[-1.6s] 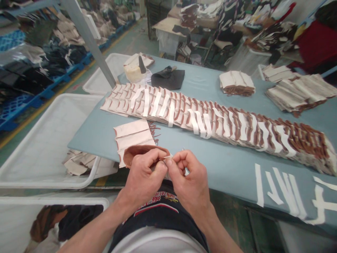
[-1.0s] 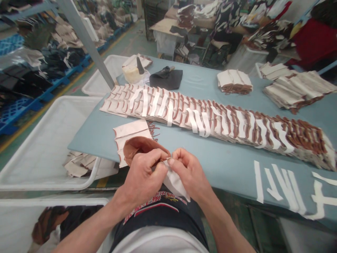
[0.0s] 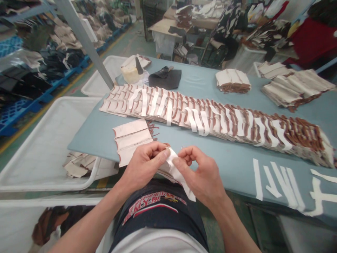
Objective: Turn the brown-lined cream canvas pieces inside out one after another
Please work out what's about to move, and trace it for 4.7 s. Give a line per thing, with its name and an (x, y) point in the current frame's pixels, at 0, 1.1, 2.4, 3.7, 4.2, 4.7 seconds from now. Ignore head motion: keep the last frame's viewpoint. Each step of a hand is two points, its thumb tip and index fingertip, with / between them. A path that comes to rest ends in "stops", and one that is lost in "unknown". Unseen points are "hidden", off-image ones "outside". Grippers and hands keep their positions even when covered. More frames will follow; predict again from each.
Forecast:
brown-lined cream canvas piece: (164, 169) (162, 175) (171, 165) (174, 172) (173, 166) (173, 160)
white fabric strip: (181, 177) (170, 179) (173, 186) (183, 192) (178, 197) (176, 199)
left hand: (171, 152)/(171, 158) (166, 146)/(169, 151) (173, 156)/(171, 162) (169, 160)/(170, 165) (183, 157)/(162, 171) (171, 170)/(168, 178)
right hand: (175, 157)/(180, 163) (222, 184)/(217, 177) (174, 157)/(189, 164) (181, 154)/(186, 168) (179, 167)/(189, 178) (183, 170)/(185, 181)

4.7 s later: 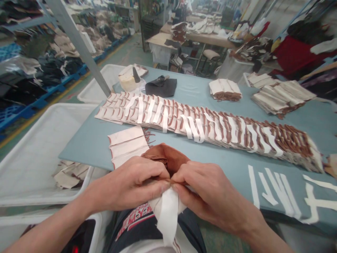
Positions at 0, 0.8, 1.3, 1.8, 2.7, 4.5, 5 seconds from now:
brown-lined cream canvas piece: (166, 172) (165, 174) (164, 177) (166, 179) (159, 182) outside hidden
white fabric strip: (169, 214) (187, 226) hidden hidden hidden hidden hidden
left hand: (164, 183)/(162, 191) (179, 218)/(166, 226) (187, 231)/(159, 224) (183, 244)/outside (232, 229)/(217, 237) (16, 155)/(5, 157) (112, 139)/(112, 139)
right hand: (176, 183)/(178, 195) (174, 211)/(194, 206) (180, 213)/(190, 225) unknown

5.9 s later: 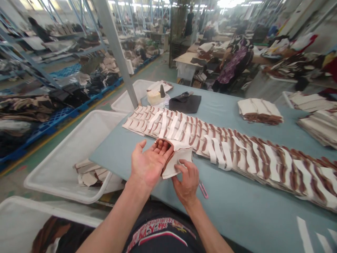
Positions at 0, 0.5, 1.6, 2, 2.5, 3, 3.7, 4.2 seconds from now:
brown-lined cream canvas piece: (177, 159) (173, 200) (188, 228) (193, 245) (183, 242) (176, 241) (173, 234) (184, 231)
left hand: (147, 141)/(155, 139) (159, 166)/(164, 167) (182, 213)/(178, 224) (189, 223)/(183, 235) (189, 222)/(181, 236) (178, 207)/(172, 224) (176, 219)/(168, 235) (185, 209)/(176, 220)
right hand: (173, 171)/(175, 168) (186, 190)/(184, 194) (184, 207)/(193, 214) (191, 218)/(196, 224) (188, 223)/(188, 221) (179, 219)/(181, 236) (182, 226)/(184, 244) (184, 217)/(189, 226)

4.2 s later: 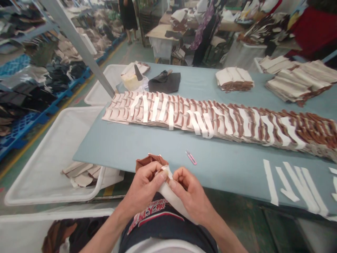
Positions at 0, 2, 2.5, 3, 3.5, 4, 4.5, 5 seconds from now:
brown-lined cream canvas piece: (166, 187) (151, 145) (142, 145) (149, 152) (159, 163) (154, 182) (149, 203) (154, 201)
white fabric strip: (171, 117) (171, 117) (168, 120) (170, 111) (170, 143) (166, 167) (164, 185) (161, 181)
left hand: (166, 171)/(161, 183) (155, 135)/(158, 141) (145, 135)/(149, 136) unknown
right hand: (168, 178)/(174, 185) (180, 112)/(183, 110) (168, 113)/(171, 111) (171, 112)/(172, 117) (179, 143)/(175, 149) (172, 166)/(173, 169) (176, 161)/(172, 160) (159, 179)/(159, 182)

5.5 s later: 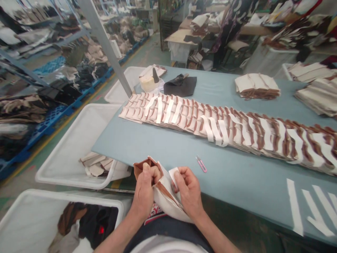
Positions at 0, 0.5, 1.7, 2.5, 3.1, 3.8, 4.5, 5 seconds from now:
brown-lined cream canvas piece: (163, 190) (161, 185) (168, 184) (169, 185) (169, 178) (169, 170) (163, 173) (172, 185)
white fabric strip: (175, 181) (178, 176) (182, 188) (183, 188) (182, 179) (189, 177) (183, 185) (189, 203)
left hand: (147, 164)/(155, 186) (162, 180)/(163, 195) (176, 168)/(168, 185) (176, 170)/(167, 185) (174, 165)/(167, 182) (177, 174)/(179, 184) (169, 173)/(175, 183) (176, 177)/(177, 189)
right hand: (176, 169)/(175, 177) (177, 171)/(179, 180) (185, 175)/(184, 181) (185, 175)/(184, 181) (182, 169)/(182, 176) (183, 169)/(184, 175) (174, 171)/(181, 176) (176, 173)/(191, 179)

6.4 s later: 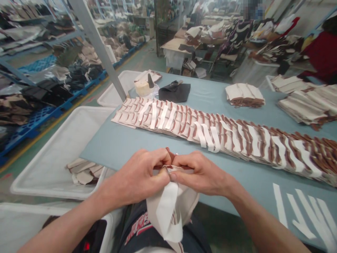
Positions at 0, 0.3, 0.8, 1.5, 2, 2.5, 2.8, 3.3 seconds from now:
brown-lined cream canvas piece: (173, 197) (176, 193) (171, 192) (171, 194) (168, 190) (168, 180) (171, 181) (169, 182)
white fabric strip: (167, 209) (173, 204) (172, 200) (172, 208) (171, 203) (177, 200) (182, 205) (181, 208)
left hand: (163, 173)/(164, 175) (169, 168)/(168, 171) (162, 168)/(172, 171) (162, 179)/(176, 175) (158, 173)/(170, 165) (165, 162)/(165, 177) (176, 176)/(152, 185) (166, 177)/(154, 190)
right hand: (169, 175)/(182, 181) (172, 171)/(184, 178) (178, 171)/(184, 176) (172, 174)/(178, 179) (169, 166)/(183, 181) (179, 170)/(182, 180) (180, 176)/(183, 183) (178, 177)/(181, 186)

